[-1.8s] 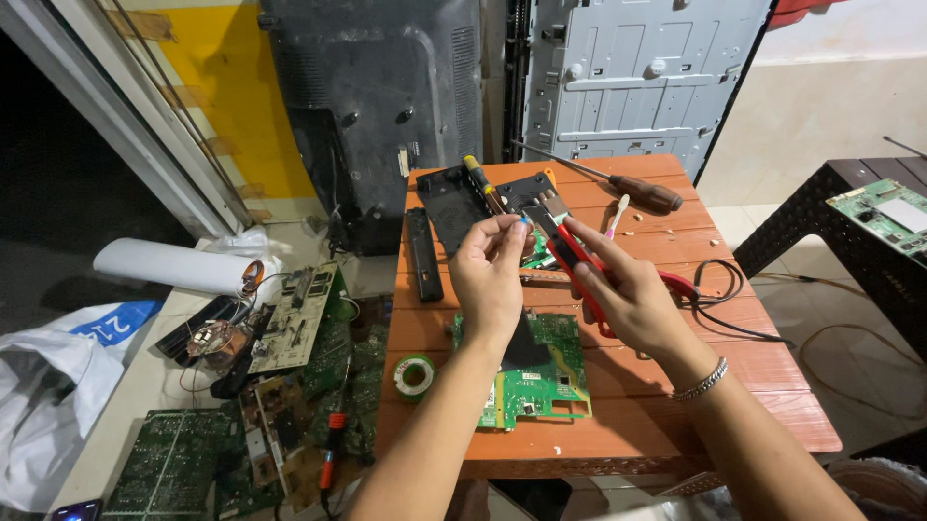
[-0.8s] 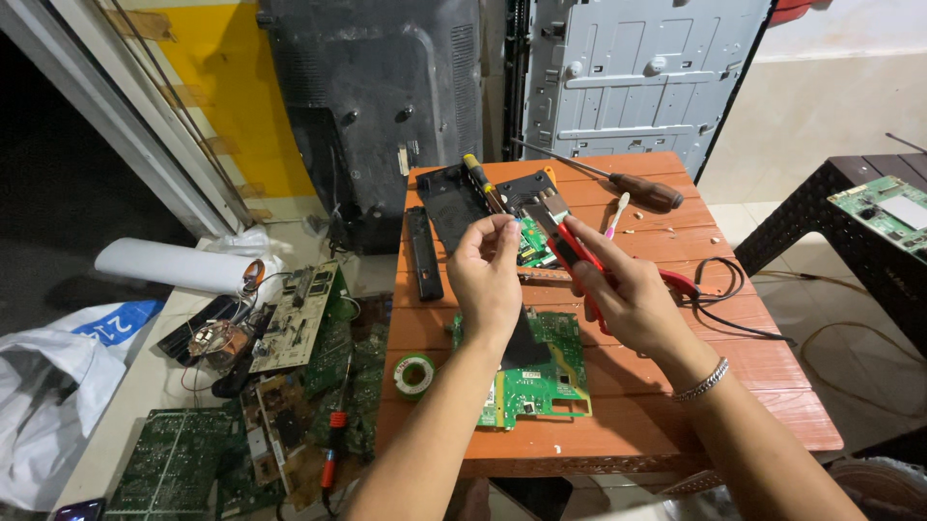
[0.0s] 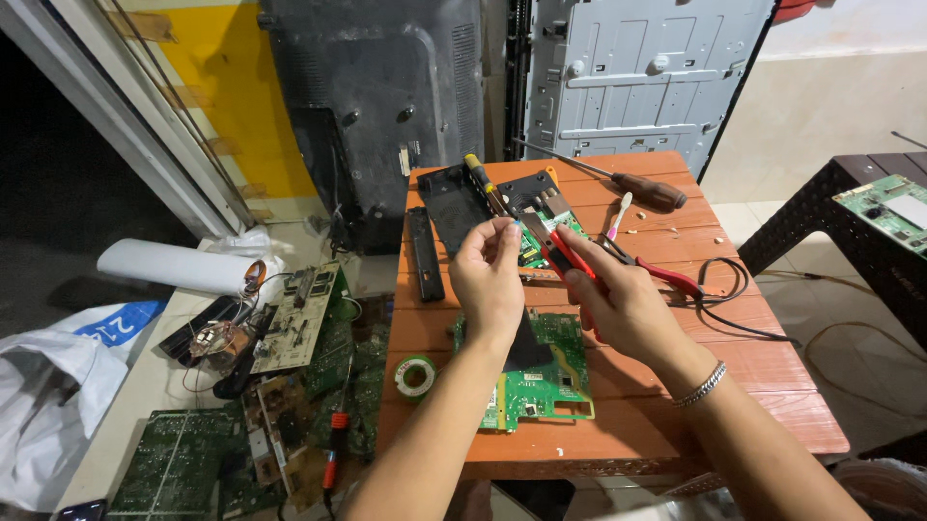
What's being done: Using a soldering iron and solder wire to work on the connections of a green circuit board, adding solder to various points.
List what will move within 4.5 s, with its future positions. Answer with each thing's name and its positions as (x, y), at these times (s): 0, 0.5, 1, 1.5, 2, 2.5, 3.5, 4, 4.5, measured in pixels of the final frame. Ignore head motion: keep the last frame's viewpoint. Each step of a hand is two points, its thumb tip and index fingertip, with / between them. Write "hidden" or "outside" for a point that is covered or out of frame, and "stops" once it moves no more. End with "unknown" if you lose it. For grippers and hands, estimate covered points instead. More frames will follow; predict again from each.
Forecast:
red and black utility knife: (571, 262) (566, 267) (567, 264) (569, 263) (570, 263) (568, 275) (592, 260) (589, 261) (580, 290)
left hand: (513, 228)/(513, 224) (512, 226)/(513, 221) (507, 226)/(506, 221) (510, 227)/(511, 221) (517, 230)/(518, 225) (515, 231)/(515, 225) (530, 229)/(526, 220) stops
right hand: (574, 275)/(558, 233) (577, 275)/(559, 232) (571, 277)/(555, 230) (570, 277)/(556, 232) (570, 277)/(555, 232) (576, 274)/(558, 237) (583, 268)/(575, 238) (581, 267)/(571, 241) (580, 273)/(556, 261)

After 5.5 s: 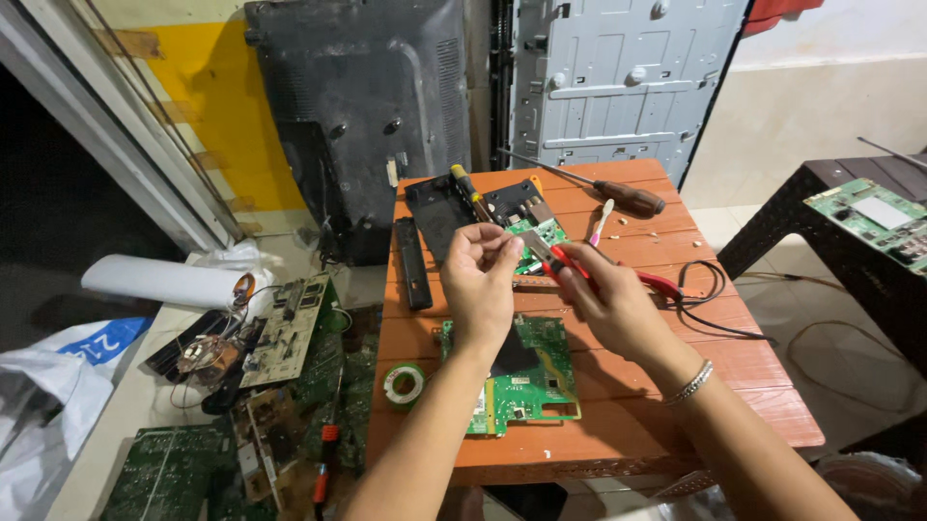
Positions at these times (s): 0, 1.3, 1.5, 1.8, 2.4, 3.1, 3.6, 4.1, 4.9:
red and black utility knife: (574, 271) (612, 251) (610, 255) (610, 259) (590, 263) (602, 243) (581, 263) (599, 265) (601, 280)
small blue electronic component: (517, 237) (571, 261) (570, 263) (570, 270) (547, 258) (549, 260) (538, 251) (310, 260) hidden
left hand: (520, 240)/(503, 234) (573, 269)/(568, 257) (568, 265)/(569, 265) (566, 272)/(570, 272) (546, 260)/(553, 260) (545, 262)/(549, 258) (538, 259)/(542, 257) (311, 280)/(316, 267) (312, 467)/(310, 469)
right hand: (564, 275)/(549, 256) (583, 261)/(602, 227) (581, 266)/(600, 234) (580, 266)/(601, 237) (571, 271)/(574, 245) (589, 250)/(594, 229) (564, 270)/(568, 248) (588, 270)/(614, 260) (583, 270)/(612, 279)

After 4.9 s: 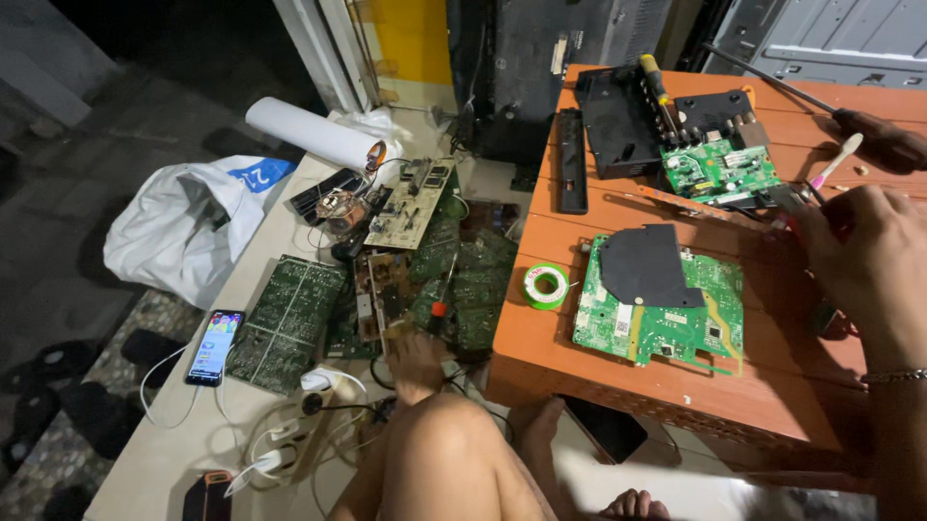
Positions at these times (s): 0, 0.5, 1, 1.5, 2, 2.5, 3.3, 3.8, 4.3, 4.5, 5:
red and black utility knife: (815, 224) (815, 220) (838, 247) stops
small blue electronic component: hidden hidden (385, 258) (802, 278) (844, 233) (798, 140) (821, 149) (823, 150) (822, 149) (818, 147) (813, 127)
orange and black soldering iron: (437, 314) (415, 295) (399, 219) (842, 252) outside outside (902, 305) (906, 303) (893, 301) (886, 301) (897, 294)
left hand: (425, 323)/(421, 325) (416, 324)/(414, 318) (388, 265)/(388, 262) (800, 286)/(791, 281) (840, 233)/(830, 242) (789, 150)/(787, 152) (812, 153)/(818, 148) (814, 153)/(821, 150) (813, 154)/(819, 150) (810, 149)/(813, 149) (806, 127)/(808, 122)
right hand: (796, 206)/(833, 226) (792, 200)/(832, 222) (872, 273)/(870, 264) (809, 338)/(830, 298) (910, 343)/outside outside outside outside outside (919, 337)/(923, 309) (920, 330)/outside

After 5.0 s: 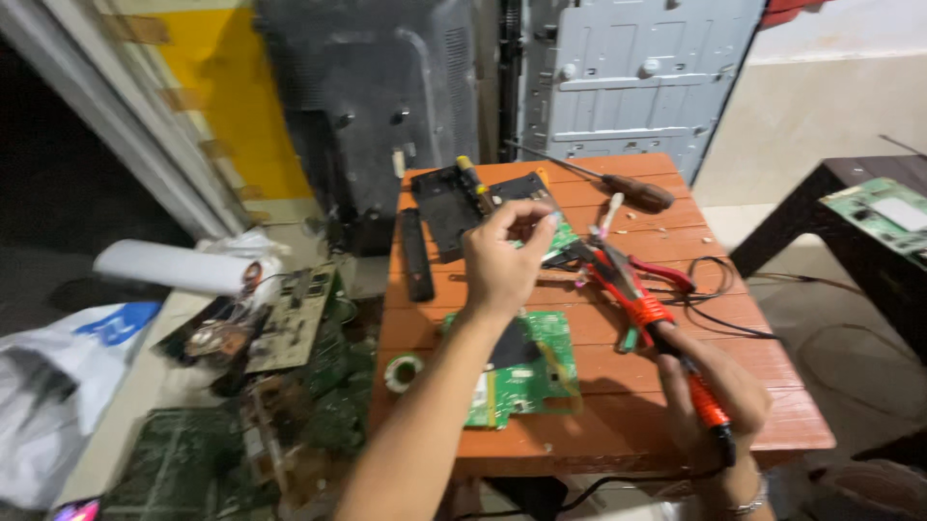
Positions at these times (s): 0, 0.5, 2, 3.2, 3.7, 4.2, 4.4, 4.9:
red and black utility knife: (616, 284) (616, 284) (616, 284) (618, 229) (612, 229) (634, 226) (635, 225) (614, 233)
small blue electronic component: (553, 217) (229, 459) (232, 436) (576, 215) (571, 217) (586, 215) (575, 215) (570, 217)
orange and black soldering iron: (658, 326) (418, 436) (353, 432) stops
left hand: (549, 218)/(548, 214) (233, 465)/(223, 464) (234, 439)/(222, 430) (576, 214)/(573, 208) (572, 220)/(576, 216) (585, 218)/(577, 209) (581, 219)/(567, 206) (576, 224)/(559, 204)
right hand: (671, 354)/(669, 332) (406, 467)/(411, 445) outside (605, 232)/(606, 205) (606, 230)/(606, 205) (614, 224)/(621, 200) (617, 225)/(623, 201) (604, 236)/(603, 210)

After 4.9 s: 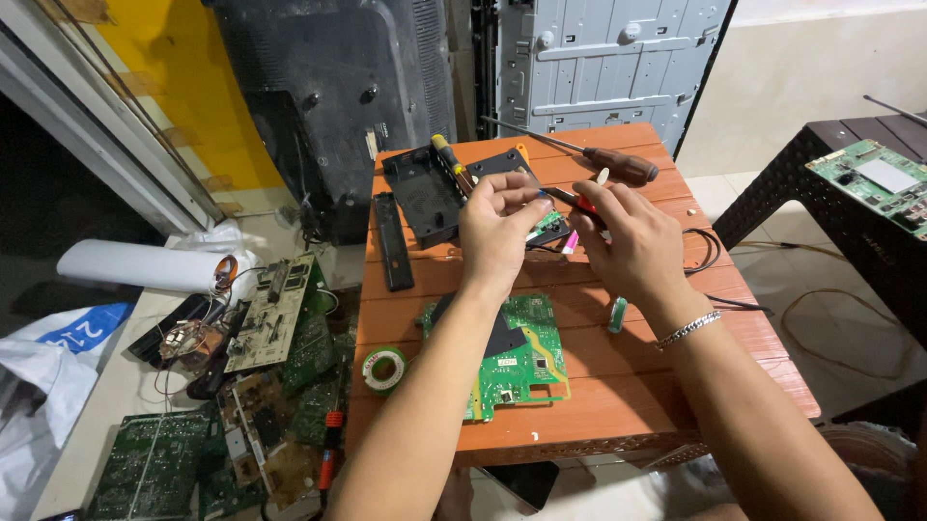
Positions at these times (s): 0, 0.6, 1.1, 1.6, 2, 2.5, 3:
red and black utility knife: (589, 210) (626, 184) (586, 212) (619, 189) (590, 205) (631, 222) (582, 271)
small blue electronic component: (543, 195) (556, 197) (541, 196) (547, 197) (539, 195) (522, 183) (518, 181)
left hand: (549, 202)/(530, 182) (551, 201)/(533, 193) (544, 201)/(522, 193) (552, 200)/(529, 194) (546, 200)/(523, 196) (520, 187)/(521, 175) (515, 186)/(518, 175)
right hand: (579, 214)/(577, 186) (608, 195)/(612, 167) (576, 216)/(576, 189) (603, 193)/(608, 168) (576, 213)/(578, 185) (615, 189)/(629, 172) (604, 240)/(634, 234)

